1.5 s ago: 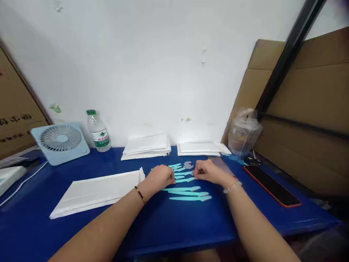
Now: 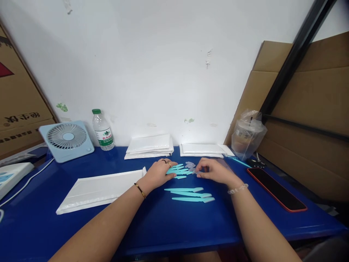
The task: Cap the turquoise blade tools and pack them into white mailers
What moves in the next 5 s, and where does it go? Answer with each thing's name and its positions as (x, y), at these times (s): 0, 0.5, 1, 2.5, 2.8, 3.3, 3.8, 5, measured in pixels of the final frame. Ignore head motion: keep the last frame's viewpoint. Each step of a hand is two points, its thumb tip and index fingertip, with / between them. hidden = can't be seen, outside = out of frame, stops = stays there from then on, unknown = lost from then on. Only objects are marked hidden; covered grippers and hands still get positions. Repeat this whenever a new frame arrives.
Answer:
turquoise blade tool: hidden hidden hidden (177, 166) (174, 153) (176, 159) (180, 174) (176, 190)
left hand: (176, 174)/(178, 165) (176, 181)/(174, 184) (184, 192)/(181, 187) (170, 167)/(168, 171) (167, 156)/(168, 162) (169, 160)/(168, 162) (177, 181)/(173, 184) (173, 168)/(172, 171)
right hand: (198, 176)/(197, 174) (198, 181)/(199, 182) (203, 197)/(204, 192) (200, 165)/(201, 165) (199, 158)/(197, 157) (195, 158)/(193, 159) (191, 172)/(190, 173) (197, 159)/(197, 163)

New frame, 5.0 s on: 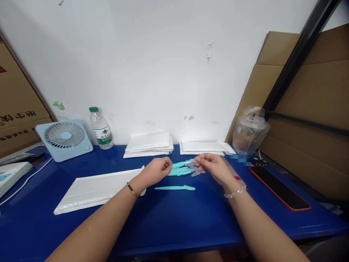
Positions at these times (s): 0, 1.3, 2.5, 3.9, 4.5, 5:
left hand: (173, 167)/(171, 170) (171, 166)/(170, 169) (175, 178)/(173, 177) (173, 175)/(171, 178) (166, 172)/(166, 175) (168, 171)/(168, 174)
right hand: (197, 158)/(197, 162) (198, 158)/(197, 159) (202, 169)/(200, 168) (195, 177)/(193, 180) (199, 168)/(198, 171) (195, 165)/(194, 167)

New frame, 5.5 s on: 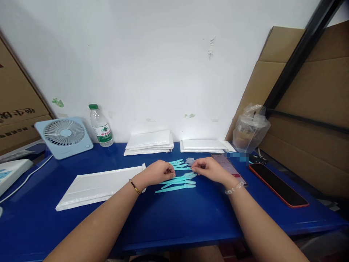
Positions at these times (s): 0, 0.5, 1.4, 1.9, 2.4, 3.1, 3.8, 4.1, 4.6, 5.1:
left hand: (174, 175)/(172, 179) (167, 169)/(167, 170) (169, 168)/(168, 167) (169, 169)/(168, 169) (167, 166)/(166, 169) (166, 165)/(166, 165) (169, 168)/(169, 169) (170, 165)/(171, 161) (169, 165)/(173, 163) (175, 189)/(176, 166)
right hand: (194, 169)/(192, 171) (199, 163)/(197, 166) (196, 163)/(194, 161) (195, 162)/(195, 162) (194, 166)/(193, 166) (189, 161)/(187, 161) (185, 165)/(184, 166) (190, 157)/(187, 157) (189, 158)/(187, 159) (186, 189)/(180, 163)

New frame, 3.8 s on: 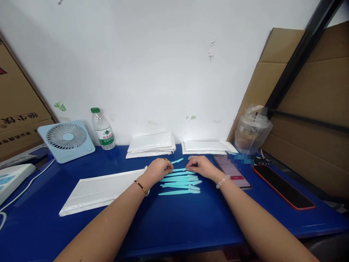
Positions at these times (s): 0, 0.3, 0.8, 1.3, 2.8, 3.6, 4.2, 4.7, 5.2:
white padded mailer: (103, 191) (103, 191) (103, 191) (103, 191) (103, 191) (157, 187) (169, 184) (166, 194) (171, 169)
bunch of turquoise blade tools: (181, 183) (181, 183) (181, 183) (183, 179) (214, 227) (208, 175) (193, 142) hidden hidden
left hand: (172, 170)/(172, 171) (173, 167)/(174, 163) (172, 168)/(176, 166) (179, 192)/(179, 168) outside/(214, 260) (153, 200)/(156, 178) (178, 188)/(171, 165) (163, 192)/(171, 165) (174, 176)/(174, 164)
right hand: (188, 167)/(187, 168) (193, 159)/(189, 159) (192, 160)/(189, 161) (190, 192)/(183, 166) (202, 216)/(203, 223) (209, 153)/(199, 163) (170, 137)/(169, 140) (177, 201)/(154, 160) (191, 174)/(179, 152)

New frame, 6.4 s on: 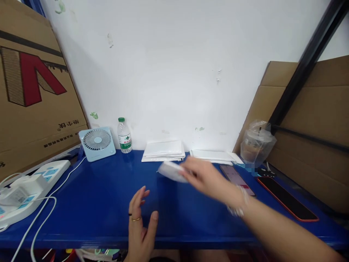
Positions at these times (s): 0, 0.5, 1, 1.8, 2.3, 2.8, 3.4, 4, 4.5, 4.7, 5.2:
white padded mailer: (173, 172) (164, 144) stops
white padded mailer: (214, 155) (214, 155) (207, 148) (167, 160) (189, 143) (165, 148) (160, 168) (160, 167) (149, 166) (133, 172) (130, 179)
bunch of turquoise blade tools: hidden hidden hidden hidden (223, 173) (223, 169) (225, 190) (225, 190) (225, 190) (225, 190) (193, 184)
left hand: (153, 212)/(145, 191) (152, 207)/(151, 197) (155, 205)/(152, 193) (156, 152)/(160, 146) (199, 137)/(191, 126) (152, 143)/(152, 134) (140, 163)/(143, 153) (142, 165)/(147, 156) (131, 165)/(134, 159) (125, 170)/(120, 169) (164, 181)/(151, 165)
right hand: (181, 174)/(181, 176) (184, 143)/(184, 145) (214, 151)/(212, 150) (195, 157)/(189, 161) (194, 159)/(192, 164) (203, 158)/(202, 164) (194, 162)/(192, 161) (185, 176)/(184, 171) (192, 170)/(188, 169) (197, 171)/(195, 171) (191, 175)/(186, 167)

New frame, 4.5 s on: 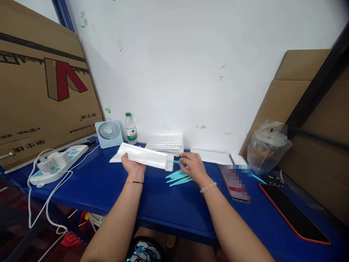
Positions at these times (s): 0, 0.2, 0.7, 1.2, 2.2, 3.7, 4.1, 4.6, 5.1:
white padded mailer: (143, 156) (131, 160) (128, 165) stops
bunch of turquoise blade tools: (179, 178) (179, 178) (176, 176) (186, 189) stops
left hand: (128, 153)/(131, 148) (124, 157)/(120, 156) (150, 169)/(141, 155) (179, 176)/(179, 172) (179, 174)/(177, 174) (179, 177)/(177, 178) (179, 169)/(178, 169) (177, 170)/(177, 168) (177, 170)/(177, 172)
right hand: (182, 165)/(179, 163) (189, 167)/(187, 167) (183, 170)/(180, 162) (192, 179)/(191, 176) (191, 177)/(193, 176) (191, 178)/(194, 179) (195, 172)/(197, 172) (198, 176)/(199, 175) (198, 173)/(199, 172)

